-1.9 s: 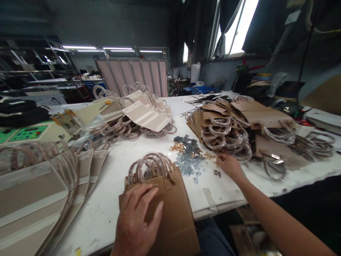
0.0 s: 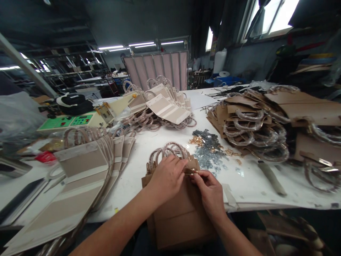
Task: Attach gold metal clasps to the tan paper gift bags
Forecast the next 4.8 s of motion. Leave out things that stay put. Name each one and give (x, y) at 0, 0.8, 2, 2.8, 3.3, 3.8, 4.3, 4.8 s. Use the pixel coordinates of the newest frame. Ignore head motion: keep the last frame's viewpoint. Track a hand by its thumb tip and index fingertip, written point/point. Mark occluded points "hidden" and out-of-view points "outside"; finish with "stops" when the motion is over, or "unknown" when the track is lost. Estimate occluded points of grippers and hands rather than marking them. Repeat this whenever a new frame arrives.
tan bag panel with handle: (180, 205) (185, 204) (187, 209) (188, 209) (186, 207) (187, 200) (181, 194) (181, 203)
gold metal strap clasp: (193, 171) (198, 166) (201, 174) (200, 175) (201, 172) (199, 173) (188, 178) (188, 178)
left hand: (182, 172)/(188, 163) (191, 179)/(192, 161) (192, 177)/(192, 153) (192, 171)/(197, 151) (194, 173)/(202, 154) (187, 184)/(194, 171) (180, 201)/(187, 192) unknown
right hand: (194, 175)/(193, 175) (201, 169)/(201, 169) (205, 181)/(202, 175) (202, 179)/(198, 177) (201, 177)/(200, 167) (203, 165)/(202, 165) (199, 145)/(200, 144) (198, 145)/(198, 148)

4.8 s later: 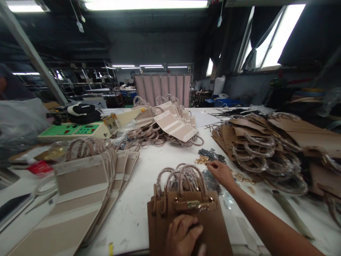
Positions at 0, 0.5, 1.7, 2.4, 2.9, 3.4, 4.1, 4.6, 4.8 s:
tan bag panel with handle: (198, 243) outside outside outside outside outside outside outside outside
gold metal lock clasp: (207, 164) (203, 248) (199, 236) (201, 241) (202, 240) (198, 235) outside outside (201, 235)
right hand: (210, 167)/(210, 171) (203, 249)/(207, 255) (203, 242)/(205, 244) (207, 242)/(204, 239) (205, 235)/(203, 244) (202, 242)/(198, 236) outside (199, 255)/(190, 250) (208, 238)/(201, 228)

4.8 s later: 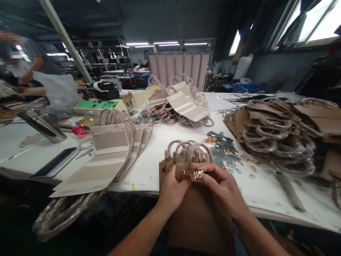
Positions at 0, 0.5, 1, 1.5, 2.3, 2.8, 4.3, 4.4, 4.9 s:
tan bag panel with handle: (200, 210) (198, 203) (197, 201) (197, 201) (196, 201) (197, 200) (198, 204) stops
left hand: (194, 176)/(189, 167) (183, 168)/(191, 164) (180, 168)/(192, 169) (180, 165)/(195, 167) (180, 162)/(196, 166) (180, 163)/(196, 165) (182, 165)/(194, 165) stops

